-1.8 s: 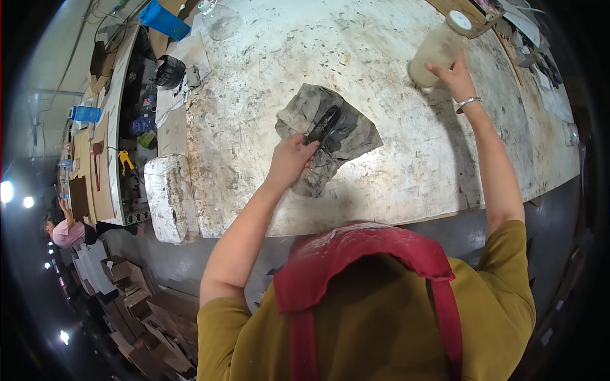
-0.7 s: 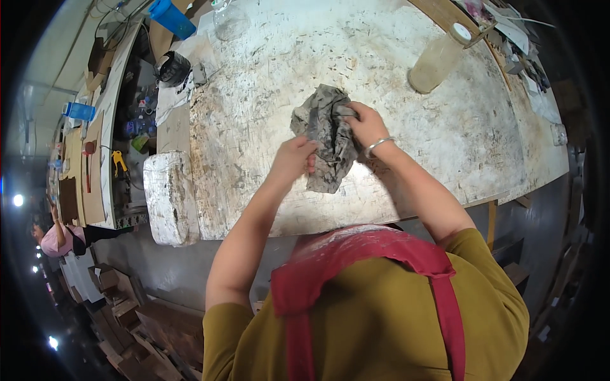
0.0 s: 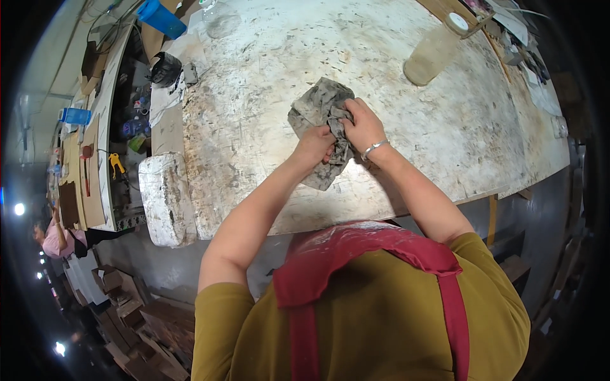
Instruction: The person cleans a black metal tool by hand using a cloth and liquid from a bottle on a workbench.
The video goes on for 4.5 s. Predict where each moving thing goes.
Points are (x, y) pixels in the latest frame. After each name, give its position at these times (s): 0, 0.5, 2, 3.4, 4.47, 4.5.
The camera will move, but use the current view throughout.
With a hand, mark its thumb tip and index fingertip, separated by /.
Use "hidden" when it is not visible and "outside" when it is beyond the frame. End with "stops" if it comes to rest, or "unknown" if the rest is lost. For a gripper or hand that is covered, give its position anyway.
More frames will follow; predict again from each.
stained gray cloth: (322, 122) (329, 127) (336, 134) stops
flat black metal blade: (320, 124) (329, 123) (337, 139) (356, 159) (370, 166) (371, 162)
left hand: (335, 136)/(336, 144) (326, 141)/(323, 154) (322, 153)/(308, 159) (333, 131)/(334, 135) (327, 124)/(333, 126) (325, 126)/(332, 129)
right hand: (344, 120)/(345, 108) (361, 117)/(357, 109) (363, 122)/(360, 104) (362, 168)/(368, 172) (376, 183)/(381, 190) (380, 179)/(383, 187)

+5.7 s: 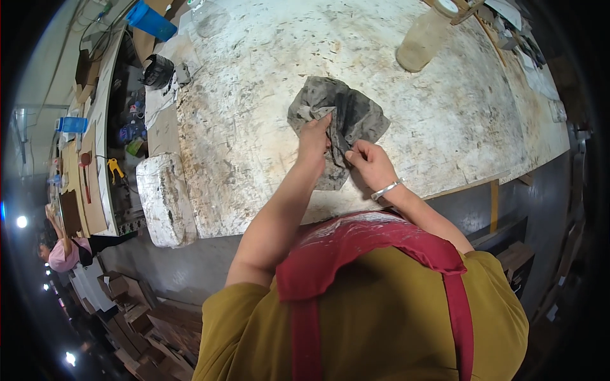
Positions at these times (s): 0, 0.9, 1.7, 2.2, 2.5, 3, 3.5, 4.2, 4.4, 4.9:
flat black metal blade: (344, 145) (360, 156) (349, 141) (361, 151) (370, 160) (357, 151) (383, 151) (378, 128) (372, 127) (345, 142)
shiny dark metal tool body: (347, 110) (347, 110) (347, 110) (347, 110) (347, 110) (347, 110) (347, 110) (356, 112) (354, 122) (347, 146)
left hand: (327, 114)/(330, 124) (342, 123)/(341, 134) (344, 127)/(338, 136) (348, 127)/(339, 135) (333, 115)/(335, 120) (347, 131)/(343, 132) (323, 132)/(326, 146) (349, 105)/(360, 94) (335, 108)/(339, 97) (341, 158)/(345, 161)
right hand: (347, 156)/(355, 162) (364, 158)/(371, 164) (353, 146)/(362, 152) (368, 162)/(376, 171) (382, 174)/(389, 184) (369, 159)/(377, 164) (393, 162)/(398, 175) (390, 146)/(393, 146) (380, 143)/(385, 144) (365, 156)/(364, 153)

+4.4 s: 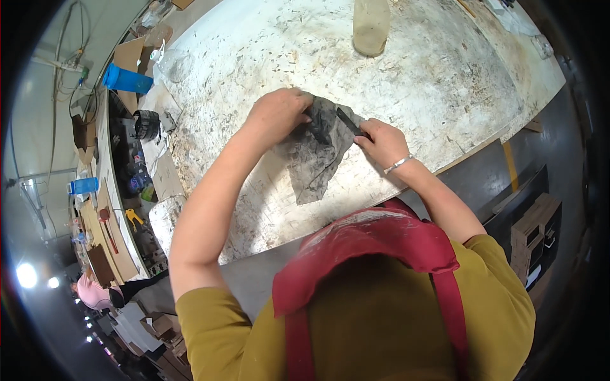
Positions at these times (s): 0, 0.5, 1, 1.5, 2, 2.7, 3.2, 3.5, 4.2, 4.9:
stained gray cloth: (316, 139) (306, 131) stops
flat black metal blade: (350, 124) (324, 147) (333, 145) (327, 128) (326, 137) (337, 141) (333, 164) (333, 140) stops
shiny dark metal tool body: (325, 126) (325, 151) (330, 151) (323, 153) (324, 155) (324, 163) (333, 153) (335, 152) (331, 154) (337, 164)
left hand: (304, 117)/(305, 105) (326, 163)/(331, 165) (331, 164)/(336, 167) (326, 172)/(331, 175) (327, 172)/(331, 175) (312, 174)/(335, 174) (340, 171)/(346, 174) (344, 170)/(349, 173) (337, 173)/(343, 177) (339, 184)/(346, 190)
right hand: (361, 137)/(367, 137) (346, 156)/(346, 153) (354, 153)/(354, 149) (350, 140)/(350, 138) (346, 145)/(347, 143) (348, 147)/(353, 147) (355, 168)/(355, 164) (354, 149)/(353, 145) (350, 145)/(351, 141) (355, 149)/(356, 145)

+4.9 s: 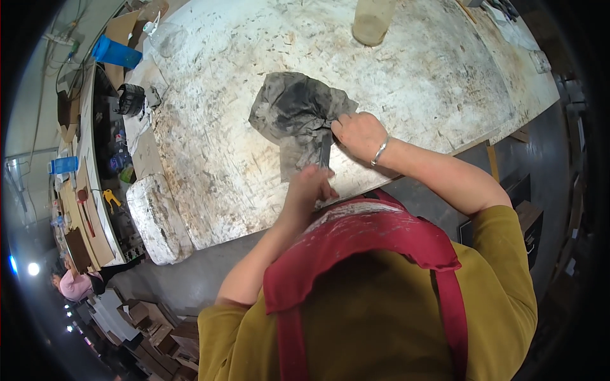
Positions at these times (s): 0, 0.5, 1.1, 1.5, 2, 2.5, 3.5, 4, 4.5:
flat black metal blade: (325, 126) (320, 115) (312, 110) (322, 99) (317, 105) (318, 106) (321, 102) (344, 122) (346, 115)
shiny dark metal tool body: (325, 149) (317, 115) (315, 122) (310, 120) (318, 119) (318, 132) (312, 134) (335, 117) (337, 117)
left hand: (325, 169)/(332, 176) (319, 134)/(325, 140) (316, 139)/(321, 146) (306, 140)/(314, 146) (320, 138)/(323, 145) (320, 151)/(325, 159) (316, 153)/(322, 160) (340, 143)/(346, 148) (344, 132)/(343, 139)
right hand: (344, 135)/(344, 132) (336, 126)/(339, 122) (333, 118)/(334, 116) (342, 117)/(341, 112) (339, 117)/(340, 114) (339, 120)/(337, 115) (341, 114)/(343, 111) (353, 136)/(351, 134) (357, 124)/(357, 120)

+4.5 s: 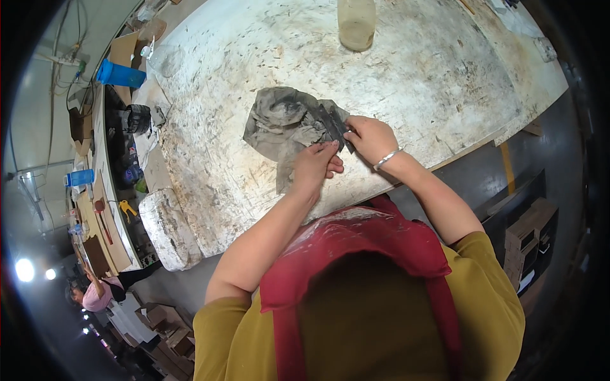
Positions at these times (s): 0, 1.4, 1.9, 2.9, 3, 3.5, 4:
flat black metal blade: (339, 126) (319, 118) (309, 126) (311, 132) (310, 136) (309, 124) (328, 108)
shiny dark metal tool body: (330, 129) (318, 134) (308, 120) (308, 138) (309, 140) (309, 147) (315, 147)
left hand: (336, 143)/(337, 150) (323, 149)/(328, 154) (309, 139)/(315, 143) (310, 159)/(316, 162) (312, 158)/(317, 161) (309, 166)/(316, 169) (308, 164)/(320, 167)
right hand: (350, 134)/(351, 130) (339, 133)/(338, 129) (330, 133)/(328, 129) (329, 138)/(328, 134) (329, 143)/(328, 140) (326, 136)/(326, 131) (339, 118)/(345, 113)

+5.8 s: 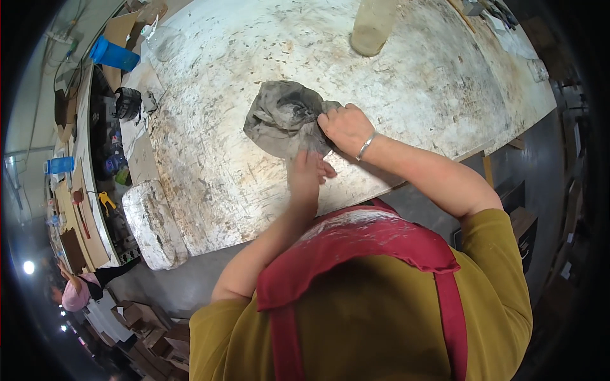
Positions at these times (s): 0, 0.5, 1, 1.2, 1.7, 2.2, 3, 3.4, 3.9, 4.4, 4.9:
translucent plastic bottle with white cap: (374, 25) (374, 25) (374, 25) (374, 25) (374, 25) (374, 25) (359, 15) (339, 117) (339, 118) (336, 124) (344, 87)
stained gray cloth: (289, 120) (289, 120) (289, 120) (289, 120) (289, 120) (303, 121) (291, 126) stops
flat black metal blade: (316, 118) (312, 150) (310, 152) (313, 132) (328, 144) hidden hidden hidden hidden hidden hidden
shiny dark metal tool body: (313, 139) (312, 142) (312, 144) (309, 151) (319, 141) (255, 98) (299, 125) (302, 130) (302, 129) (298, 128) (296, 119)
left hand: (315, 153)/(321, 157) (317, 160)/(323, 158) (317, 163)/(326, 165) (310, 170)/(319, 175) (316, 163)/(329, 167) (260, 114)/(269, 111) (297, 141)/(301, 147) (289, 140)/(305, 145) (291, 138)/(307, 140) (290, 141)/(301, 143) (285, 141)/(291, 143)
right hand: (331, 127)/(332, 125) (330, 159)/(331, 152) (329, 159)/(331, 155) (331, 144)/(332, 141) (328, 149)/(334, 158) (309, 163)/(305, 136) (350, 35)/(367, 3) (373, 123)/(342, 93) (376, 123)/(340, 92) (374, 125)/(342, 98) (373, 111)/(358, 64)

